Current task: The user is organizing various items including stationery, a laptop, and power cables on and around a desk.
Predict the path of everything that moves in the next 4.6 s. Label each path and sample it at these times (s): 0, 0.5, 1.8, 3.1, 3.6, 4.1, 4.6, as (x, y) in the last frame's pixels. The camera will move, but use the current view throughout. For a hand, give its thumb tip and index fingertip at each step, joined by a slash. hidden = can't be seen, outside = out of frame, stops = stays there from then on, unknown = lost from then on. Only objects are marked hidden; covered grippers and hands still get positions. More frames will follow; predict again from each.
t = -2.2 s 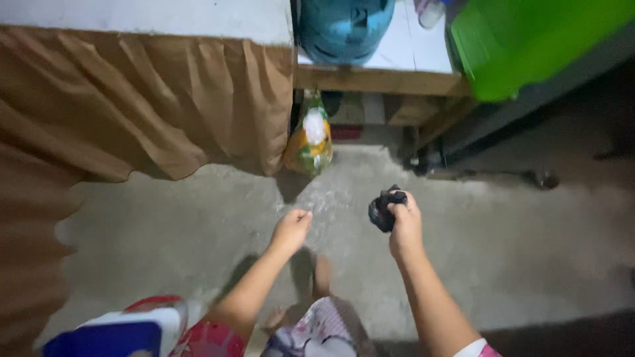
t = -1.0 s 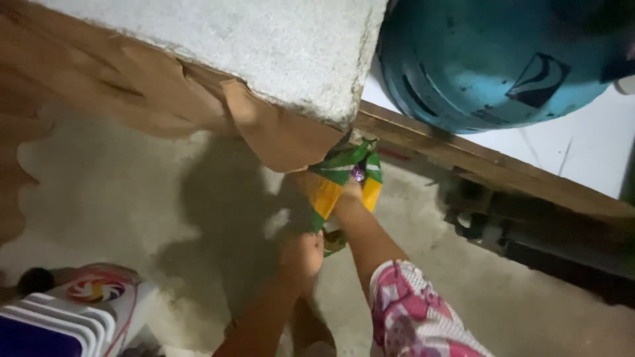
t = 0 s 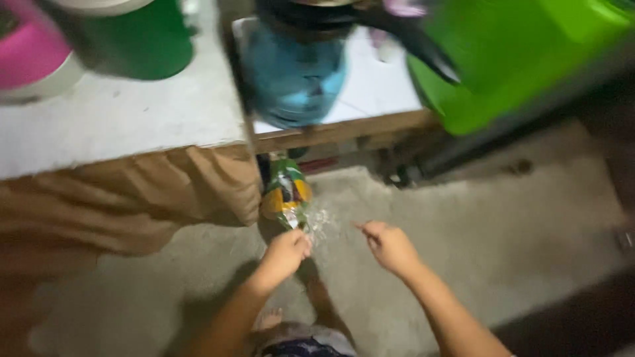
left hand: (305, 239)/(307, 245) (416, 323)/(408, 329) outside outside outside outside outside
right hand: (371, 236)/(356, 224) outside outside outside outside outside outside

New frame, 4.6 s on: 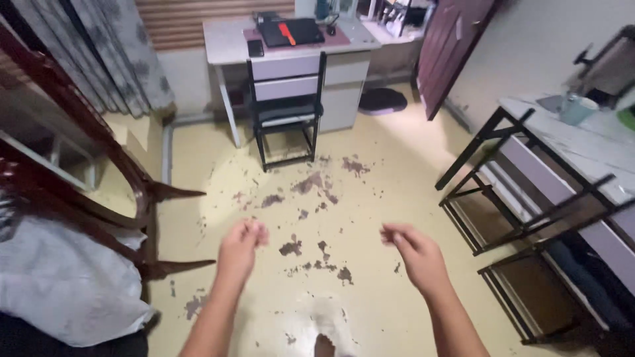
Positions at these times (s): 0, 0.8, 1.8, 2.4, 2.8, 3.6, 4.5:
orange-red comb: (287, 33) (287, 33) (287, 33) (290, 35) (280, 17) (229, 33) (218, 242)
left hand: (257, 226)/(264, 227) (233, 72)/(238, 76) (267, 41)/(270, 43) (271, 43)/(274, 45) (272, 37)/(275, 39) (247, 54)/(250, 55) (248, 257)/(251, 252)
right hand: (396, 233)/(387, 225) (310, 67)/(305, 66) (302, 40)/(302, 43) (298, 55)/(297, 57) (293, 38)/(293, 41) (250, 44)/(246, 50) (221, 246)/(223, 256)

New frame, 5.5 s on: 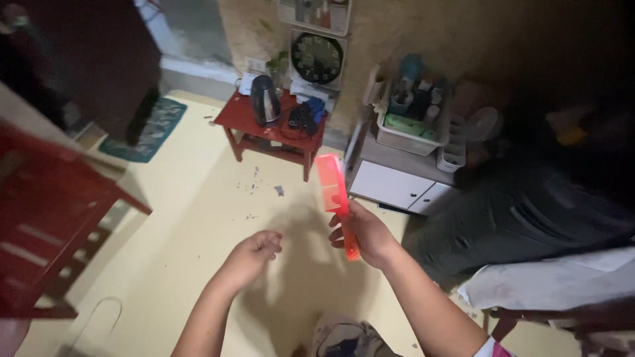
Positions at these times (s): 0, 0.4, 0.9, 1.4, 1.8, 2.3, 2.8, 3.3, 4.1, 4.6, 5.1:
orange-red comb: (337, 201) (342, 121) (380, 105) (422, 90) (435, 90) (418, 78) (405, 96) (408, 96) (408, 96) hidden hidden
left hand: (276, 242)/(280, 241) (279, 145)/(284, 148) (295, 77)/(298, 89) (352, 76)/(352, 84) (362, 81)/(363, 90) (353, 86)/(354, 96) (358, 84)/(359, 92) (353, 84)/(352, 93) (353, 171)/(350, 180) (418, 342)/(414, 353) outside
right hand: (342, 220)/(333, 207) (346, 129)/(342, 130) (376, 117)/(375, 118) (420, 96)/(425, 96) (438, 92)/(439, 99) (430, 74)/(431, 76) (413, 92)/(414, 94) (407, 90)/(422, 80) (327, 222)/(342, 222) outside outside

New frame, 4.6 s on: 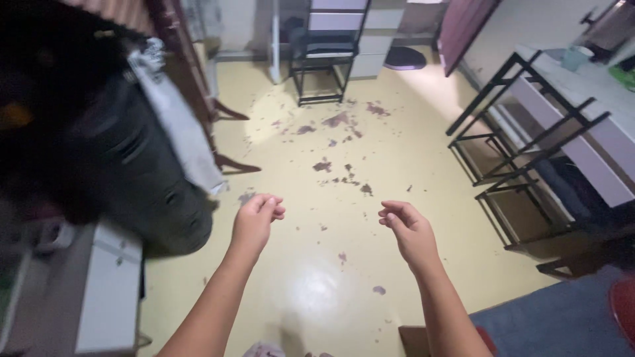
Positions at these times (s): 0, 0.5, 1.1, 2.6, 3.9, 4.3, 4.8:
left hand: (275, 202)/(282, 203) (288, 104)/(295, 106) (327, 26)/(332, 28) outside outside outside outside
right hand: (390, 215)/(384, 204) (391, 121)/(386, 117) (415, 48)/(411, 47) outside outside outside outside

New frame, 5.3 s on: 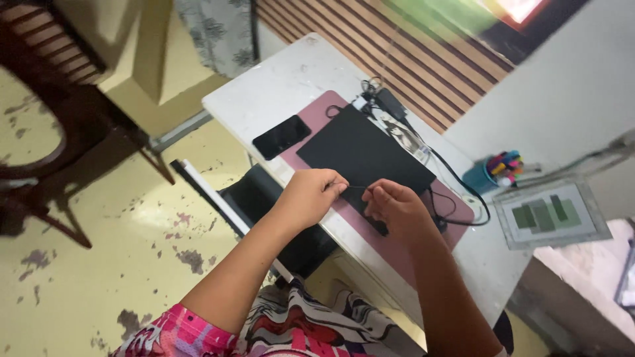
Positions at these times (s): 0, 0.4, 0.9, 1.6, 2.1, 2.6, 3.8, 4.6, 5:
thin black twist tie: (356, 187) (292, 205) hidden hidden outside outside outside outside outside
left hand: (345, 187)/(344, 186) (274, 213)/(263, 221) outside/(130, 354) outside outside unknown
right hand: (378, 186)/(368, 197) (317, 195)/(313, 204) (164, 312)/(161, 315) outside outside outside outside outside outside

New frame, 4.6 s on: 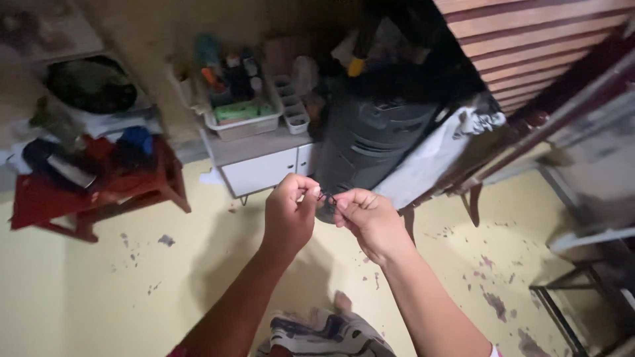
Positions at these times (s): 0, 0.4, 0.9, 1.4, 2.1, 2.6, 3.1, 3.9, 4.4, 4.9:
thin black twist tie: (326, 199) (354, 168) (389, 109) hidden hidden hidden hidden hidden hidden hidden
left hand: (317, 188)/(315, 188) (348, 167)/(345, 168) (371, 144)/(367, 135) (348, 154)/(354, 155) (379, 205)/(387, 207) (476, 274)/(481, 280) outside outside outside outside
right hand: (343, 200)/(336, 204) (354, 174)/(347, 183) (398, 106)/(398, 108) (387, 102)/(389, 100) (470, 220)/(464, 213) outside outside outside outside outside

